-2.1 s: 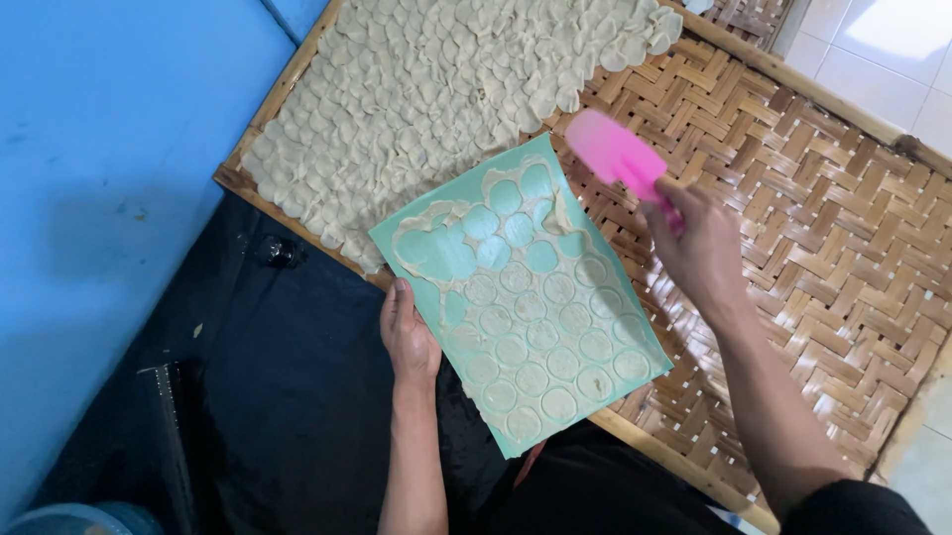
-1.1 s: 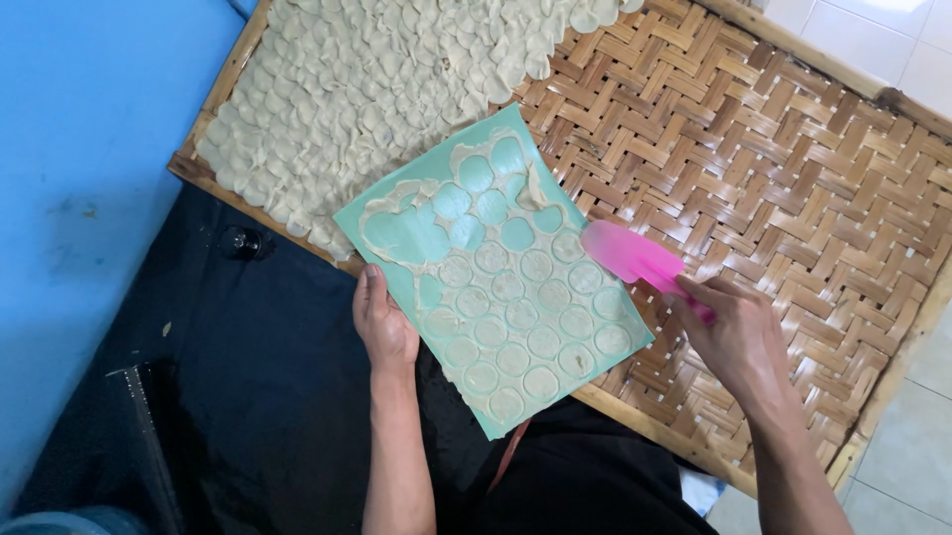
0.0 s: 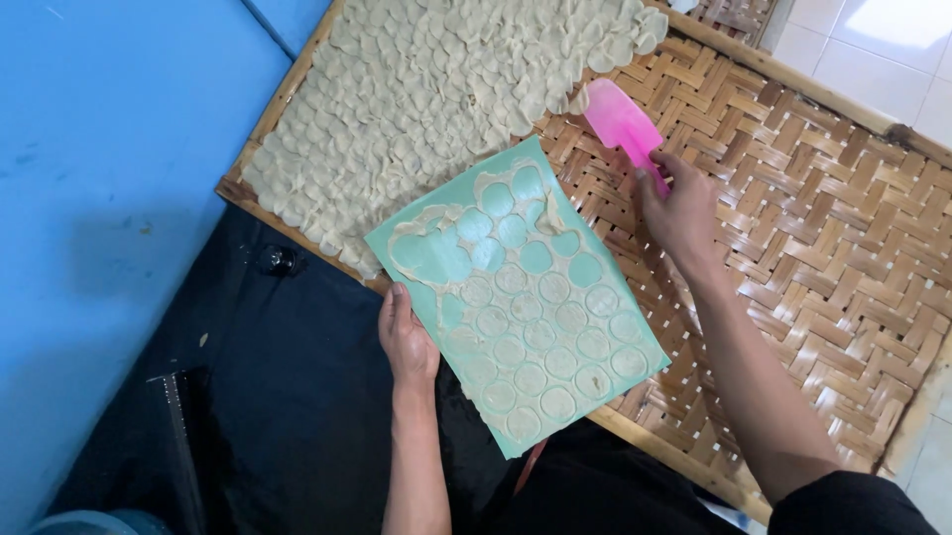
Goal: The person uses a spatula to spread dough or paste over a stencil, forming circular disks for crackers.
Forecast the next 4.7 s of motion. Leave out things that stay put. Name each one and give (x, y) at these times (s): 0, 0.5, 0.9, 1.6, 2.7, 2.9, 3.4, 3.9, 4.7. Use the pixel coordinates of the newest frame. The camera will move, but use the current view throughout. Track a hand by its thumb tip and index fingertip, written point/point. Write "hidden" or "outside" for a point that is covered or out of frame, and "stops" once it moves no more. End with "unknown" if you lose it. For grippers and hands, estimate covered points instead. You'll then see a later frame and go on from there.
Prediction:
green plastic sheet: (518, 293) (520, 293) (518, 291) (513, 291) (514, 291) (517, 296) (520, 296) (521, 297) (468, 271)
pink spatula: (631, 137) (628, 116) (631, 157) (627, 290) (621, 238) (642, 160) (636, 114) (653, 129) (625, 236)
round dough disk: (555, 287) (556, 286) (555, 284) (554, 286) (557, 214) (588, 127) (585, 83) (583, 85) hidden
round dough disk: (512, 279) (514, 277) (513, 276) (510, 278) (511, 278) (512, 281) (514, 281) (515, 279) (463, 259)
left hand: (395, 284)/(416, 264) (398, 284)/(417, 263) (396, 284)/(415, 263) (394, 285)/(412, 261) (395, 284)/(415, 263) (396, 287)/(415, 265) (399, 288)/(417, 268) (400, 286)/(415, 261) (345, 283)/(356, 254)
right hand: (644, 172)/(654, 154) (643, 149)/(651, 132) (656, 200)/(659, 179) (658, 325)/(660, 304) (641, 277)/(641, 267) (652, 198)/(663, 183) (642, 142)/(653, 130) (668, 173)/(678, 154) (648, 260)/(659, 244)

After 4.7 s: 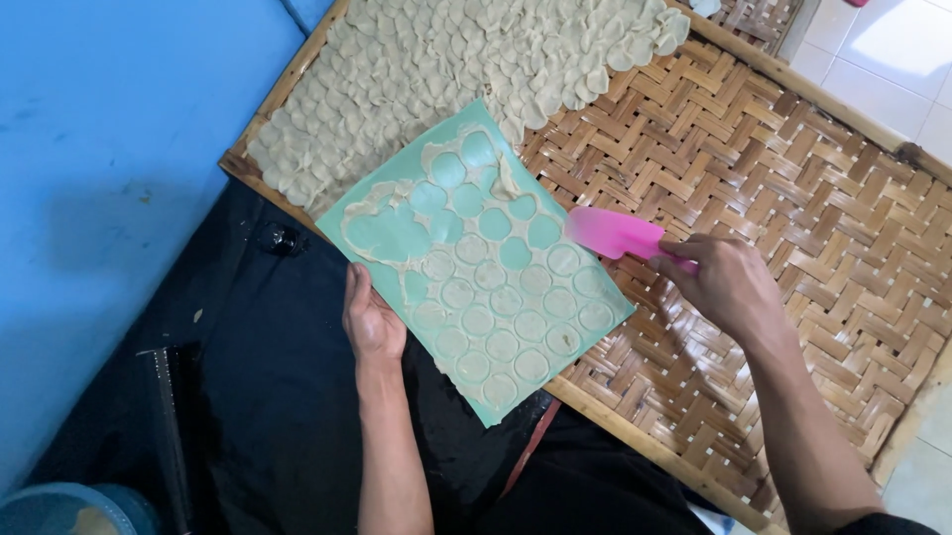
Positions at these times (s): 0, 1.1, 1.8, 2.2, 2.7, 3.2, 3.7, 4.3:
pink spatula: (632, 238) (446, 225) (515, 161) (507, 158) (522, 167) (555, 261) (552, 249) (556, 265)
right hand: (654, 262)/(665, 247) (496, 255)/(458, 217) (546, 186)/(534, 153) (550, 166)/(518, 142) (574, 184)/(559, 157) (599, 294)/(589, 266) (599, 279)/(582, 252) (598, 293)/(585, 269)

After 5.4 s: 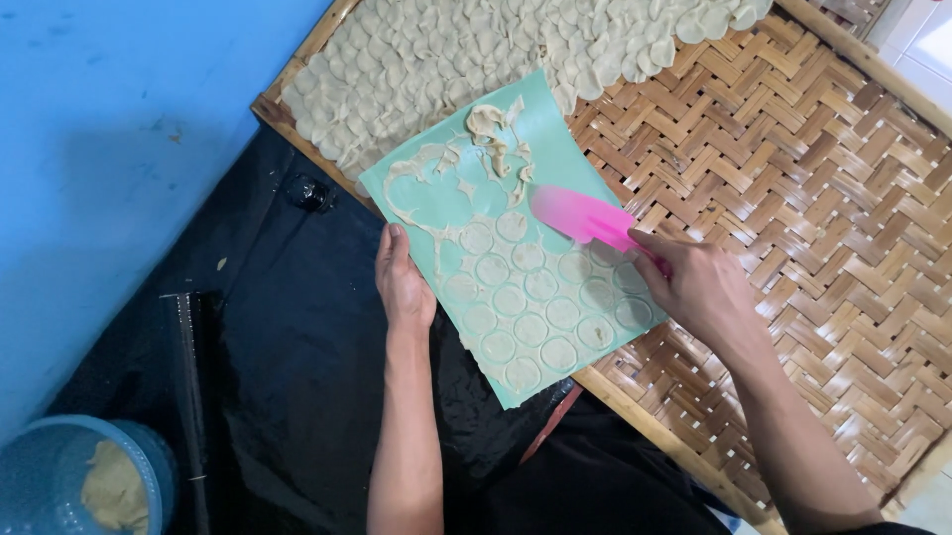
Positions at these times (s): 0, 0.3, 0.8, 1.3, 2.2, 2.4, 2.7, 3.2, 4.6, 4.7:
pink spatula: (602, 224) (585, 226) (611, 206) (663, 121) (560, 244) (557, 254) (555, 243) (563, 222) (543, 245) (542, 246)
round dough disk: (512, 226) (512, 226) (544, 187) (610, 86) hidden hidden hidden hidden hidden hidden
right hand: (634, 255)/(631, 234) (618, 252)/(620, 236) (638, 248)/(630, 235) (676, 159)/(684, 147) (593, 282)/(590, 256) (592, 288)/(587, 264) (592, 278)/(584, 251) (602, 255)/(600, 230) (584, 273)/(580, 253) (581, 273)/(573, 256)

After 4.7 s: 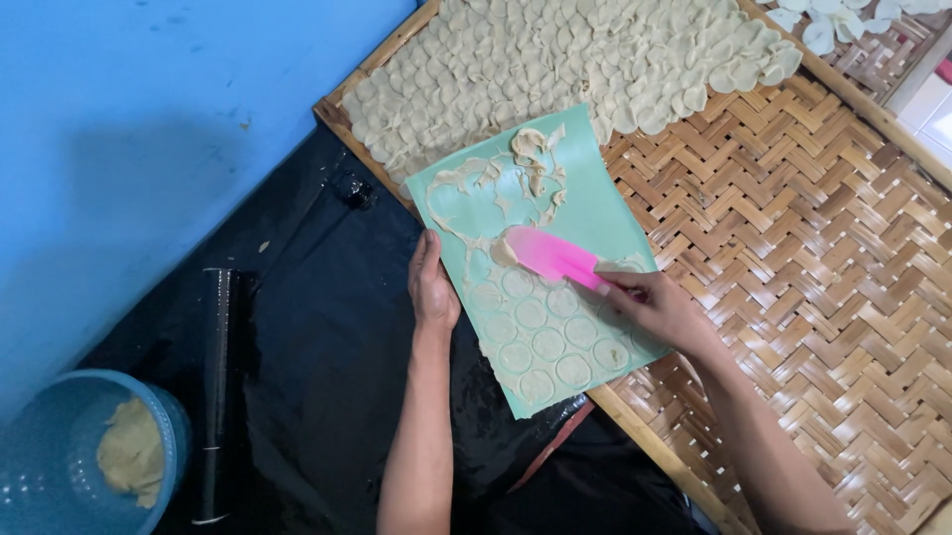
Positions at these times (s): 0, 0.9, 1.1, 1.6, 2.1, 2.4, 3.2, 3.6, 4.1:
pink spatula: (570, 263) (585, 245) (558, 233) (477, 213) (536, 195) (569, 177) (635, 135) (630, 91) (637, 71)
right hand: (605, 293)/(598, 276) (613, 283)/(609, 268) (573, 280)/(585, 271) (517, 252)/(521, 235) (555, 244)/(563, 231) (586, 229)/(595, 222) (662, 179)/(677, 172) (656, 134)/(666, 117) (650, 125)/(666, 107)

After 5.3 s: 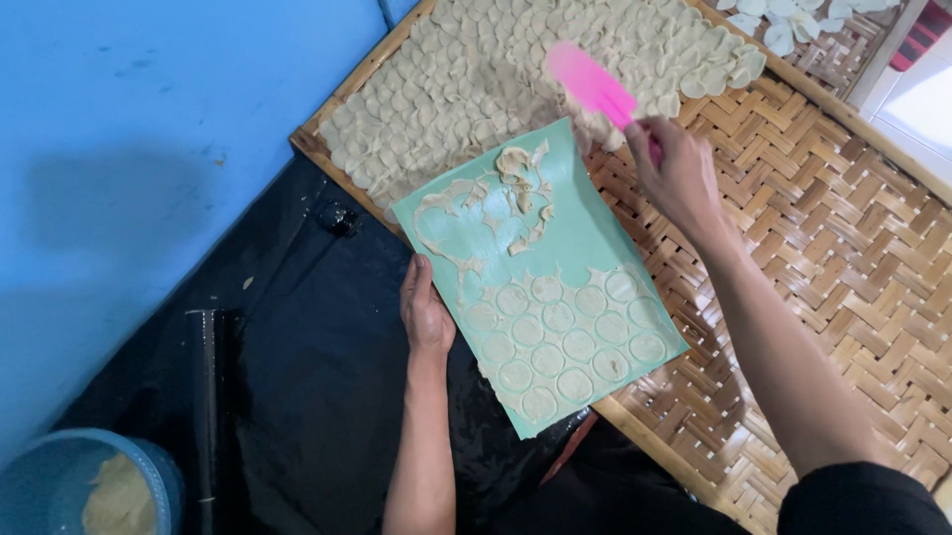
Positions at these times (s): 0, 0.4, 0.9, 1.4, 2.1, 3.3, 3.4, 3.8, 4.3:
green plastic sheet: (540, 275) (530, 265) (533, 256) (543, 200) (574, 254) (505, 273) stops
pink spatula: (607, 98) (651, 238) (632, 270) (525, 306) (662, 267) (618, 277) (616, 275) (603, 275) (596, 275)
left hand: (418, 257)/(434, 234) (407, 258)/(426, 234) (420, 257)/(438, 242) (453, 287)/(422, 267) (397, 273)/(470, 252) (463, 319)/(464, 297) stops
right hand: (630, 128)/(635, 130) (676, 275)/(687, 263) (624, 326)/(635, 322) (505, 337)/(513, 328) (648, 328)/(667, 338) (643, 312)/(646, 297) (641, 308)/(644, 296) (635, 307)/(634, 305) (626, 308)/(628, 315)

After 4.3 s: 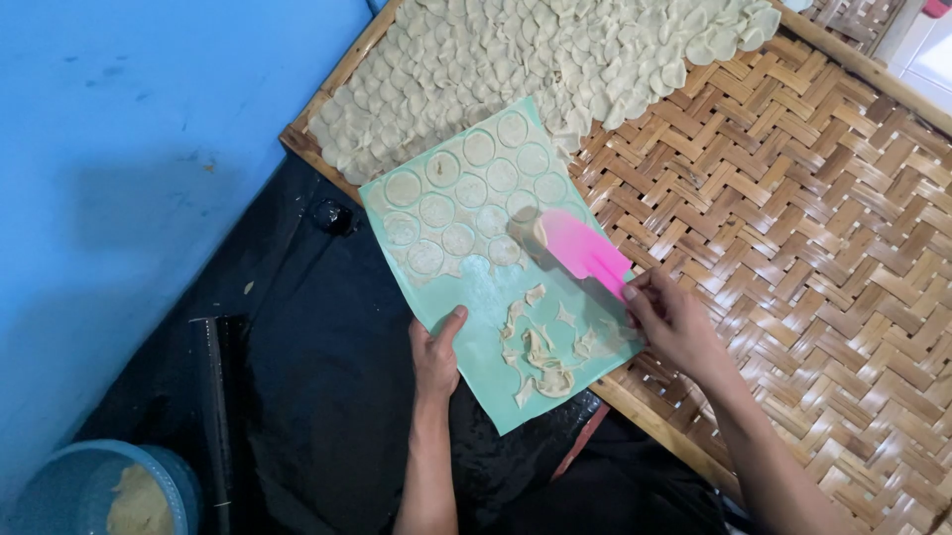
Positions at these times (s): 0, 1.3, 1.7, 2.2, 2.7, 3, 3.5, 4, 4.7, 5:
pink spatula: (597, 260) (643, 202) (647, 245) (630, 245) (628, 232) (658, 184) (645, 166) (586, 247) (572, 262) (567, 264)
round dough disk: (541, 232) (566, 144) (566, 144) (566, 144) (566, 144) hidden hidden hidden hidden hidden
round dough disk: hidden (566, 220) (569, 221) (567, 218) (576, 197) (607, 151) (583, 142) hidden hidden hidden
right hand: (627, 294)/(631, 300) (666, 247)/(677, 230) (668, 282)/(678, 270) (652, 281)/(659, 274) (658, 270)/(651, 273) (676, 224)/(680, 221) (663, 202)/(671, 190) (623, 284)/(621, 264) (602, 292)/(602, 279) (597, 298)/(597, 283)

